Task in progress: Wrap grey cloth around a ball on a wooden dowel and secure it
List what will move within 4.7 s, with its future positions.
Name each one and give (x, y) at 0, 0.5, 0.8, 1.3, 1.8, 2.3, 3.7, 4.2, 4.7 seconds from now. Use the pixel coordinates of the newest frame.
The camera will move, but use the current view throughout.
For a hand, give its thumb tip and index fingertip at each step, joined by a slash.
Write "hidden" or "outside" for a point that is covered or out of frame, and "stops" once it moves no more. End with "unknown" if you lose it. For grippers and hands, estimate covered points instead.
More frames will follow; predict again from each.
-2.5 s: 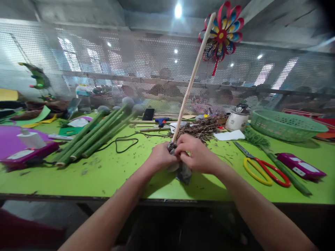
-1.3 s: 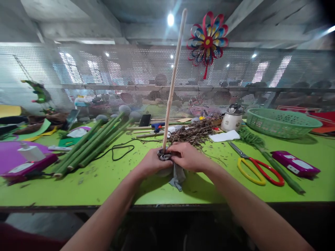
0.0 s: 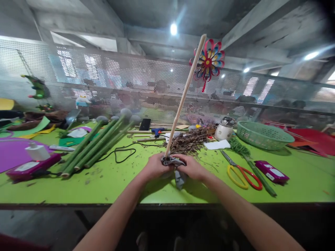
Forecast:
wooden dowel with grey cloth-wrapped ball: (168, 161) (167, 161) (165, 158) (162, 154) (161, 154) (162, 153) (165, 149) hidden hidden
left hand: (172, 168)/(173, 162) (171, 168)/(172, 161) (171, 164)/(170, 162) (172, 157)/(170, 157) (171, 154)/(171, 151) (171, 155)/(172, 147) (173, 149)/(174, 151) unknown
right hand: (178, 168)/(170, 157) (174, 157)/(164, 156) (170, 151)/(162, 151) (164, 137)/(162, 137) (167, 163)/(167, 157) (163, 165)/(162, 160) (172, 147)/(166, 154) unknown

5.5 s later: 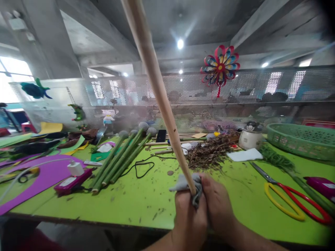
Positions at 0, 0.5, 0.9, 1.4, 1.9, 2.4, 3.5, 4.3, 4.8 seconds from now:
wooden dowel with grey cloth-wrapped ball: (194, 190) (190, 175) (194, 175) (191, 171) (192, 173) (190, 173) (188, 170) (188, 163) (185, 165)
left hand: (204, 191)/(209, 193) (201, 175)/(201, 171) (201, 176)/(203, 174) (196, 171)/(197, 168) (186, 162)/(197, 168) (201, 188)/(197, 181) (201, 179)/(197, 176) (195, 167)/(196, 167) (190, 163)/(193, 162)
right hand: (202, 178)/(190, 182) (200, 180)/(197, 177) (197, 197)/(197, 191) (194, 191)/(199, 183) (190, 179)/(193, 176) (186, 179)/(187, 177) (188, 174)/(192, 175) (192, 158)/(194, 160) (207, 158)/(206, 158)

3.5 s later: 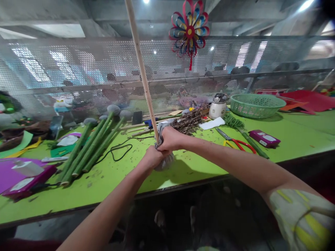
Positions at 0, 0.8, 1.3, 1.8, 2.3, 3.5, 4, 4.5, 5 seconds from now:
left hand: (173, 150)/(170, 148) (168, 141)/(169, 141) (163, 138)/(166, 138) (164, 139)/(166, 139) (163, 140)/(166, 139) (163, 139)/(166, 139) (163, 139)/(166, 139) (165, 141)/(168, 141) (162, 140)/(167, 139)
right hand: (160, 148)/(164, 148) (163, 134)/(166, 136) (178, 132)/(177, 132) (171, 144)/(173, 144) (171, 140)/(174, 141) (171, 149)/(174, 147) (170, 147)/(173, 147) (172, 150)/(175, 148) (171, 148)/(172, 145)

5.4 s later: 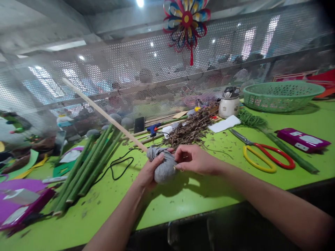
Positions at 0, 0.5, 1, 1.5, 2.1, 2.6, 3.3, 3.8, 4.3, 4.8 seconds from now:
wooden dowel with grey cloth-wrapped ball: (162, 159) (164, 161) (168, 163) (163, 162) (163, 161) (158, 158) (160, 159) (162, 160) (163, 161) (164, 162)
left hand: (164, 155)/(170, 150) (164, 156)/(171, 154) (173, 169)/(175, 160) (165, 163)/(170, 157) (169, 160)/(172, 154) (163, 157)/(165, 152) (163, 158)/(165, 152) (167, 160)/(167, 153) (166, 162)/(169, 156) (167, 162)/(170, 156)
right hand: (176, 169)/(179, 163) (177, 158)/(176, 157) (177, 159)/(178, 160) (182, 158)/(184, 157) (178, 167)/(178, 168) (177, 177)/(168, 179) (175, 169)/(173, 166) (177, 169)/(177, 170) (176, 164)/(178, 168) (176, 160)/(178, 163)

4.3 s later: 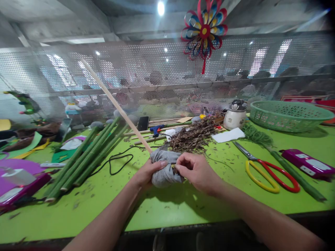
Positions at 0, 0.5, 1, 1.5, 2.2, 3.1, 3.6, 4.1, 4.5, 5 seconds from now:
left hand: (167, 164)/(171, 158) (169, 164)/(172, 158) (171, 167)/(173, 162) (164, 159)/(168, 159) (167, 162)/(171, 160) (167, 164)/(171, 162) (173, 170)/(176, 162) (169, 162)/(171, 162) (166, 157)/(170, 156) (173, 169)/(174, 161)
right hand: (177, 167)/(179, 172) (178, 163)/(180, 167) (180, 160)/(178, 163) (176, 169)/(176, 169) (177, 161)/(179, 165) (177, 165)/(178, 173) (174, 165)/(174, 163) (175, 173)/(176, 171) (166, 156)/(169, 159) (160, 161)/(161, 164)

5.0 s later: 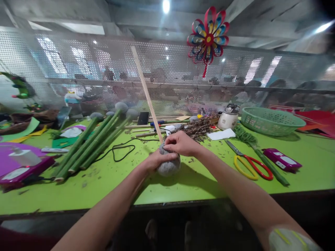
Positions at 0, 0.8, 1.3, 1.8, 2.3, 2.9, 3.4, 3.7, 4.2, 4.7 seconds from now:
wooden dowel with grey cloth-wrapped ball: (166, 153) (159, 147) (160, 144) (160, 146) (159, 146) (161, 148) (162, 150) (163, 150) (163, 150) (166, 150)
left hand: (176, 156)/(176, 150) (164, 143)/(167, 142) (162, 140)/(165, 139) (162, 140)/(165, 140) (161, 140)/(165, 139) (161, 144)/(167, 144) (163, 147)/(168, 146) (162, 146)/(169, 145) (165, 147)/(171, 145) (172, 152)/(173, 141)
right hand: (165, 148)/(165, 151) (176, 136)/(177, 141) (169, 157)/(171, 154) (175, 147)/(176, 151) (178, 143)/(178, 138) (173, 143)/(172, 135) (169, 153)/(166, 139) (174, 144)/(166, 144) (177, 143)/(178, 144) (174, 149)/(171, 149)

